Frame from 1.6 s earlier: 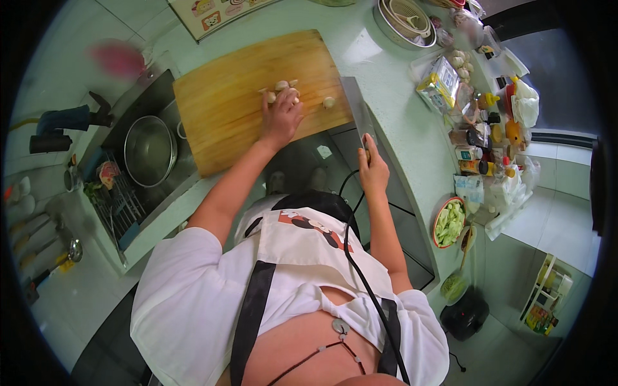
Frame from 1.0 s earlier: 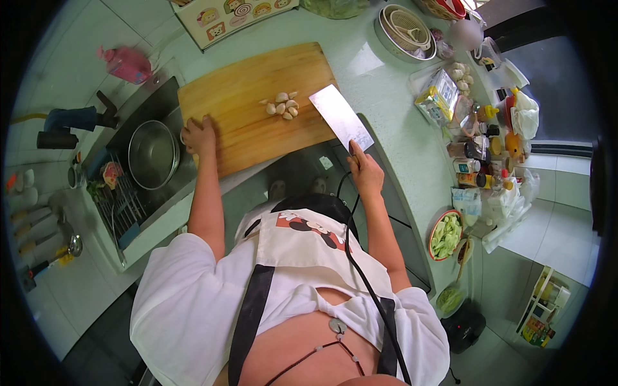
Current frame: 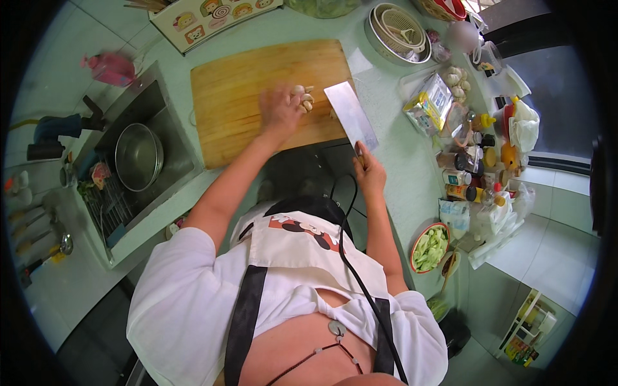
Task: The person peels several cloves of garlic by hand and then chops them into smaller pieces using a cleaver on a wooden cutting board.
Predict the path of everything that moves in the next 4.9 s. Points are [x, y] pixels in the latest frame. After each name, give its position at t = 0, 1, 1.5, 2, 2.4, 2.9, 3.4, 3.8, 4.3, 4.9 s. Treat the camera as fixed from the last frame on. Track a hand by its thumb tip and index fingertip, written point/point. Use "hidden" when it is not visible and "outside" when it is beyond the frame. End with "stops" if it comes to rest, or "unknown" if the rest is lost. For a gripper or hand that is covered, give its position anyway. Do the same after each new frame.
steel cleaver: [352, 118] [344, 118] [344, 109] [354, 112] [367, 111] [349, 121] [350, 122] [347, 120] [369, 116] [354, 120]
left hand: [300, 110]/[299, 93] [299, 131]/[292, 113] [304, 130]/[291, 106] [302, 139]/[291, 111] [302, 141]/[292, 113] [303, 140]/[293, 112] [302, 144]/[292, 116] [300, 143]/[290, 114] [302, 121]/[301, 108] [284, 95]/[289, 86]
right hand: [356, 160]/[361, 143] [354, 158]/[352, 136] [357, 151]/[351, 126] [361, 158]/[360, 130] [365, 160]/[365, 133] [361, 158]/[355, 134] [363, 159]/[357, 134] [362, 156]/[354, 134] [375, 160]/[376, 130] [361, 165]/[360, 141]

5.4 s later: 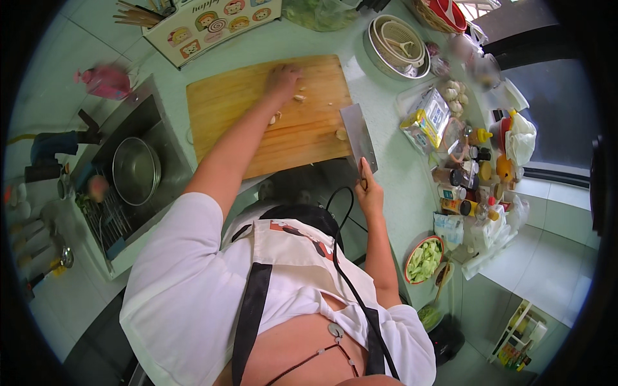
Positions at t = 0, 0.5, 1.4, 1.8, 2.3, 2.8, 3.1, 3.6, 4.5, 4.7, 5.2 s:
steel cleaver: [359, 139] [357, 154] [329, 129] [336, 124] [365, 155] [366, 137] [370, 144] [357, 147] [355, 146] [356, 147] [367, 149]
garlic clove: hidden [309, 129] hidden hidden hidden [328, 147] [339, 143] hidden hidden hidden [340, 148]
left hand: [296, 78]/[298, 72] [303, 128]/[303, 124] [289, 154]/[289, 151] [293, 149]/[291, 142] [309, 135]/[303, 132] [318, 136]/[313, 134] [327, 135]/[323, 134] [325, 136]/[323, 135] [299, 138]/[303, 134] [301, 138]/[304, 134] [298, 128]/[298, 124]
right hand: [361, 185]/[364, 161] [369, 192]/[364, 171] [352, 171]/[341, 151] [358, 170]/[351, 146] [389, 194]/[379, 171] [384, 175]/[375, 153] [382, 184]/[378, 161] [373, 182]/[367, 162] [372, 183]/[365, 164] [374, 183]/[367, 163] [385, 194]/[381, 167]

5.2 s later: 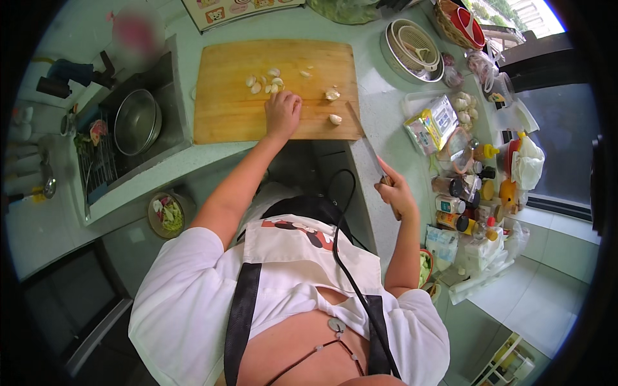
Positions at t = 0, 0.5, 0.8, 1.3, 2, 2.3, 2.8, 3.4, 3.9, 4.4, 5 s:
steel cleaver: [365, 138] [356, 131] [355, 146] [339, 122] [320, 128] [350, 107] [352, 100] [347, 117] [324, 118] [326, 122] [325, 125]
garlic clove: [304, 73] [304, 73] [307, 78] [305, 114] [318, 95] [323, 87] stops
garlic clove: hidden hidden hidden hidden [274, 90] [274, 90] [272, 86] [313, 101] stops
left hand: [299, 105]/[299, 101] [298, 77]/[300, 70] [307, 84]/[306, 79] [300, 123]/[297, 114] [270, 129]/[273, 121] [270, 123]/[270, 117] [276, 93]/[273, 86] [302, 117]/[301, 111] [271, 122]/[275, 114] [271, 117]/[274, 112] [273, 96]/[271, 91]
right hand: [378, 188]/[377, 159] [371, 180]/[371, 152] [375, 190]/[371, 162] [357, 169]/[357, 144] [338, 161]/[331, 141] [358, 149]/[358, 131] [363, 139]/[361, 122] [356, 157]/[357, 140] [344, 157]/[336, 136] [345, 158]/[337, 135] [353, 153]/[342, 145]

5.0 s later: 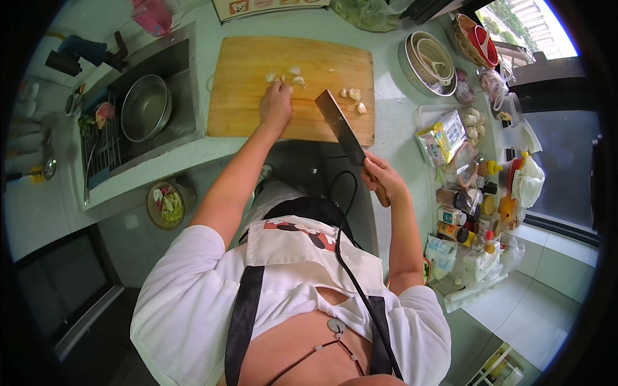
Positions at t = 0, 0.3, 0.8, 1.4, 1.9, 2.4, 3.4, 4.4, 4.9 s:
steel cleaver: [342, 129] [359, 113] [329, 118] [340, 112] [354, 114] [355, 121] [328, 106] [317, 120] [343, 112]
garlic clove: [289, 89] [314, 113] [327, 108] [343, 102] [343, 102] [343, 102] [343, 102] [343, 102] hidden
garlic clove: [298, 80] [298, 80] [298, 80] [298, 80] [300, 81] [310, 104] hidden hidden hidden
garlic clove: [275, 84] [275, 84] [275, 84] [275, 84] [275, 84] [275, 84] [275, 84] [274, 83] [297, 107]
left hand: [291, 95]/[289, 89] [313, 113]/[313, 107] [279, 112]/[282, 104] [282, 108]/[282, 100] [298, 88]/[297, 80] [306, 101]/[308, 97] [278, 109]/[278, 105] [274, 89]/[270, 80] [297, 109]/[296, 101]
right hand: [367, 159]/[356, 150] [369, 151]/[367, 136] [341, 153]/[339, 133] [354, 152]/[351, 137] [367, 146]/[361, 135] [359, 155]/[362, 136] [345, 150]/[338, 127] [343, 158]/[334, 140] [355, 156]/[354, 131]

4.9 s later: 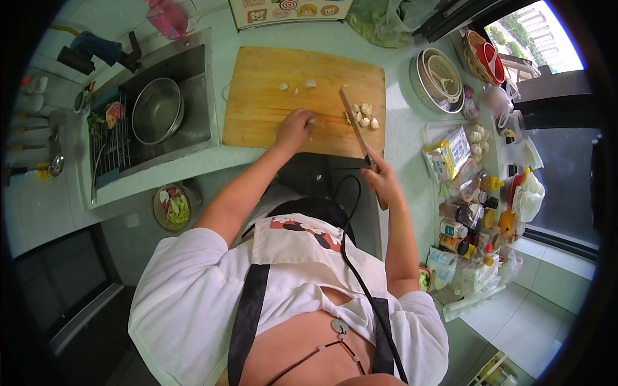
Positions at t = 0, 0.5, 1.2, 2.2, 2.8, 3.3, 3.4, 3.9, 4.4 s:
steel cleaver: [355, 127] [331, 116] [327, 121] [326, 116] [327, 120] [351, 124] [354, 122] [330, 124] [306, 123]
garlic clove: [311, 121] hidden hidden [308, 130] [308, 130] [324, 121] [327, 119] [327, 117] [327, 114]
garlic clove: [283, 87] [283, 87] [283, 87] [283, 87] [283, 87] [284, 87] [286, 89] [301, 123] hidden
left hand: [310, 121]/[309, 114] [285, 129]/[285, 119] [284, 139]/[288, 134] [278, 135]/[279, 133] [259, 119]/[260, 113] [279, 93]/[280, 82] [285, 93]/[287, 82] [295, 124]/[292, 112] [267, 131]/[269, 125]
right hand: [365, 170]/[365, 146] [346, 161]/[343, 138] [348, 155]/[340, 134] [347, 159]/[339, 137] [344, 161]/[342, 139] [358, 162]/[358, 145] [359, 162]/[361, 145] [339, 164]/[342, 146] [331, 159]/[317, 135]

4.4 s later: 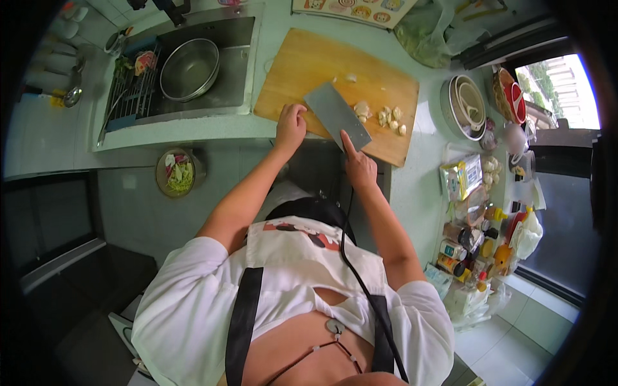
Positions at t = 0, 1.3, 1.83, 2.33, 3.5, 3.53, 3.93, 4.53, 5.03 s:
steel cleaver: [338, 117] [346, 110] [331, 124] [378, 128] [350, 93] [350, 92] [350, 95] [339, 109] [361, 91]
garlic clove: [351, 78] [351, 78] [351, 78] [354, 81] [329, 110] stops
left hand: [300, 115]/[303, 109] [298, 115]/[301, 109] [296, 78]/[298, 75] [349, 89]/[352, 80] [298, 129]/[303, 120] [298, 128]/[303, 119] [297, 128]/[304, 121] [298, 128]/[304, 120] [327, 143]/[325, 130]
right hand: [354, 157]/[346, 130] [356, 154]/[357, 126] [350, 166]/[342, 145] [373, 171]/[379, 149] [351, 146]/[355, 116] [351, 144]/[356, 114] [349, 147]/[354, 116] [349, 152]/[350, 122] [365, 140]/[373, 118]

